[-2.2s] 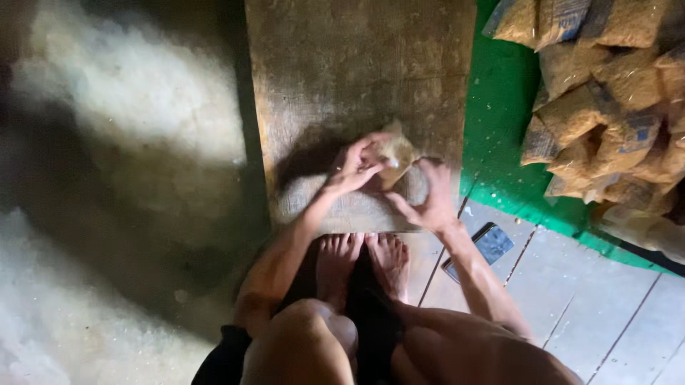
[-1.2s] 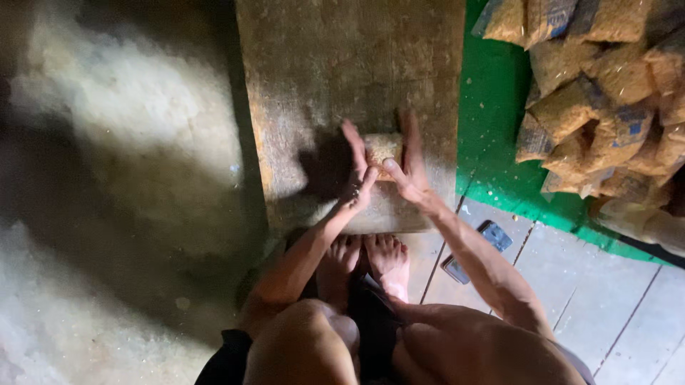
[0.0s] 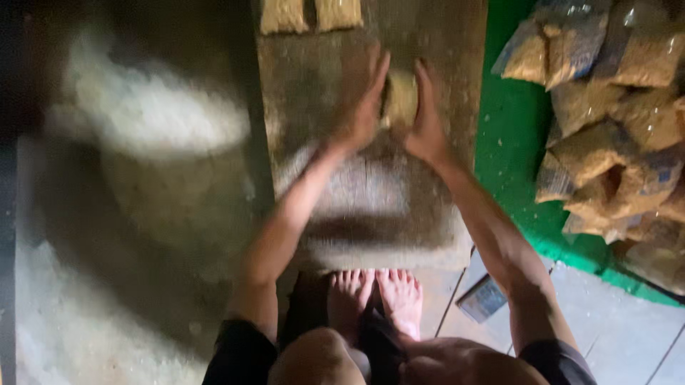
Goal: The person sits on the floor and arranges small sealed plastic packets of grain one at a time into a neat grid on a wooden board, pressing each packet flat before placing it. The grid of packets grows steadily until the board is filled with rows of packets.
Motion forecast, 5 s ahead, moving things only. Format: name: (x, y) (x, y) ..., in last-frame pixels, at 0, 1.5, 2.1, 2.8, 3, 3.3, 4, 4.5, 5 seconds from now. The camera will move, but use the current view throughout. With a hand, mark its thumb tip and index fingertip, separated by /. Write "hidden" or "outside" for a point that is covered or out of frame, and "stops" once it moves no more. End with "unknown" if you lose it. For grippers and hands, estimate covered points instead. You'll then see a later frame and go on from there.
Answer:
small plastic grain packet: (399, 101) hidden hidden hidden hidden hidden (387, 8) stops
small plastic grain packet: (575, 45) (405, 185) (400, 187) (404, 189) (404, 186) (404, 183) (423, 86) (439, 5) (437, 8)
small grain packet with blue label: (637, 53) (637, 53) (637, 53) (637, 53) (637, 53) (637, 53) (637, 53) (637, 53) (572, 97)
left hand: (377, 95)/(386, 53) (380, 184)/(401, 162) (377, 175)/(390, 162) (388, 208)/(361, 178) (389, 221)/(378, 209) (377, 215)/(378, 208) (389, 68)/(418, 30) (388, 54)/(405, 2) (415, 182)/(411, 139)
right hand: (384, 118)/(416, 57) (435, 193)/(429, 159) (422, 176)/(417, 161) (428, 206)/(448, 152) (418, 229)/(436, 215) (421, 222)/(421, 211) (416, 111)/(442, 51) (461, 29)/outside (582, 83)/(565, 71)

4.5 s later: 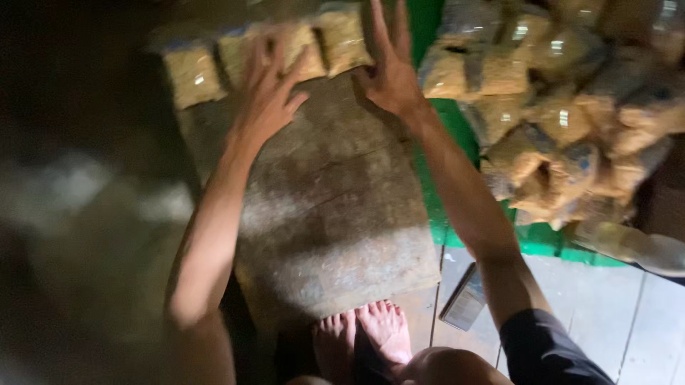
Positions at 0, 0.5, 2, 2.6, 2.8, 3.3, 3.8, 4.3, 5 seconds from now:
small grain packet with blue label: (501, 71) (475, 100) (342, 227) (343, 217) (341, 225) (219, 135) (211, 121) (215, 143) (215, 143)
small grain packet with blue label: (444, 73) (444, 73) (444, 73) (444, 73) (444, 73) (444, 73) (444, 73) (435, 78) (352, 253)
left hand: (310, 93)/(311, 47) (365, 208)/(352, 168) (330, 243)/(294, 226) (329, 249)/(325, 238) (326, 251)/(296, 220) (193, 131)/(167, 103) (235, 119)/(152, 113) (196, 120)/(143, 94) (349, 249)/(358, 230)
right hand: (370, 60)/outside (486, 88)/(470, 78) (362, 226)/(378, 182) (376, 238)/(362, 222) (378, 228)/(384, 189) (237, 157)/(236, 97) (342, 206)/(344, 171) (432, 91)/(432, 49) (368, 229)/(359, 221)

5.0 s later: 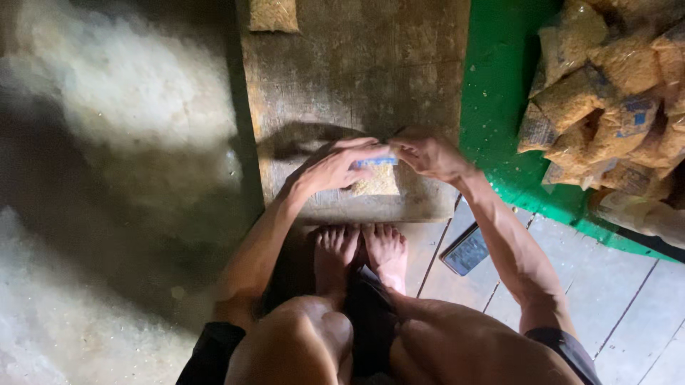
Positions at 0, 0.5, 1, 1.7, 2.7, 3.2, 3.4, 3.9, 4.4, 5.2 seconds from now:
small grain packet with blue label: (375, 174) (375, 172) (376, 139) (377, 141) outside (323, 2) stops
small plastic grain packet: (622, 127) (622, 127) (622, 127) (622, 127) hidden hidden (626, 126) (398, 155) (375, 155) (370, 162)
left hand: (372, 172)/(386, 154) (349, 157)/(357, 146) (366, 143)/(337, 109) (348, 172)/(353, 163) (264, 50)/(257, 19) (316, 130)/(325, 126) (385, 168)/(390, 149) (382, 165)/(377, 145) (370, 159)/(389, 134) (345, 143)/(351, 131)
right hand: (396, 156)/(389, 145) (399, 154)/(391, 141) (378, 150)/(403, 94) (408, 156)/(407, 155) (339, 47)/outside (590, 135)/(664, 122) (603, 122)/(672, 106) (408, 163)/(405, 157) (409, 146)/(412, 124) (390, 146)/(381, 130)

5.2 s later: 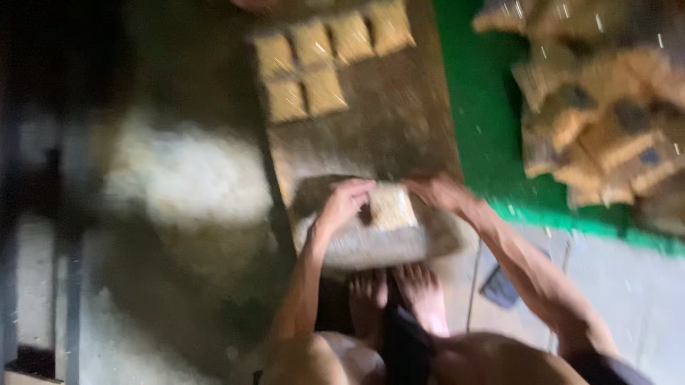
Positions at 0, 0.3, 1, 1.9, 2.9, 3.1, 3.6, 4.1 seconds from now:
small plastic grain packet: (392, 206) (392, 196) (392, 192) (382, 125) (361, 99) stops
left hand: (366, 194)/(370, 182) (372, 193)/(362, 173) (382, 221)/(374, 215) (359, 138)/(354, 105) (372, 137)/(371, 126) (370, 134)/(372, 136) (408, 245)/(412, 237) (412, 251)/(421, 237)
right hand: (408, 190)/(398, 177) (402, 189)/(398, 163) (416, 222)/(413, 208) (388, 154)/(396, 101) (401, 183)/(401, 172) (406, 198)/(404, 189) (414, 242)/(406, 236) (554, 253)/(558, 249)

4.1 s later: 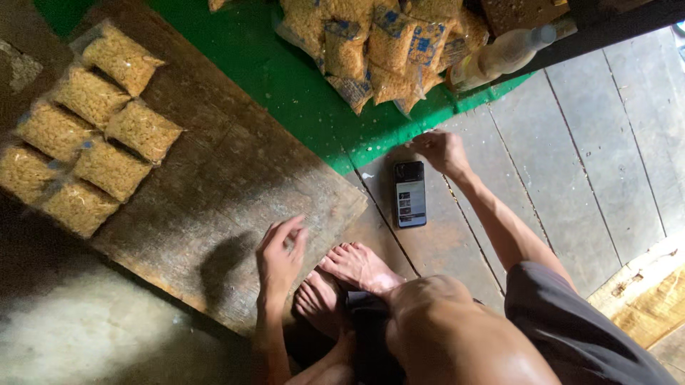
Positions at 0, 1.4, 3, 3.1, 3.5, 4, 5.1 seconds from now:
small grain packet with blue label: (391, 41) (391, 41) (394, 48) (392, 48) (367, 83) (287, 221) (263, 194)
left hand: (304, 232)/(301, 215) (313, 247)/(313, 240) unknown
right hand: (413, 144)/(414, 139) (501, 207)/(499, 209) (372, 58)/(395, 2) (378, 59)/(396, 4) (369, 117)/(386, 68) (320, 214)/(301, 203) (272, 200)/(252, 155)

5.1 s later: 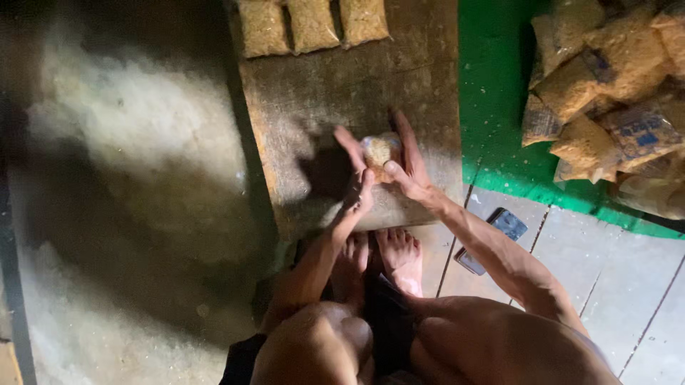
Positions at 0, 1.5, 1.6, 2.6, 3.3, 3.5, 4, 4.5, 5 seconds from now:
small grain packet with blue label: (381, 155) (408, 23) (404, 13) outside stops
small plastic grain packet: hidden hidden hidden (582, 82) (364, 173) (365, 174) (360, 155) stops
left hand: (372, 174)/(338, 133) (363, 55)/(383, 14) (358, 47)/(380, 12) (398, 186)/(395, 156) (340, 167)/(358, 144) (336, 160)/(347, 145) (365, 159)/(332, 130) (358, 195)/(348, 187) (349, 189)/(341, 176)
right hand: (384, 166)/(402, 118) (416, 51)/outside (412, 45)/outside (633, 86)/(608, 72) (394, 158)/(390, 142) (386, 159)/(381, 148) (365, 164)/(374, 118) (387, 196)/(398, 176) (386, 184)/(383, 174)

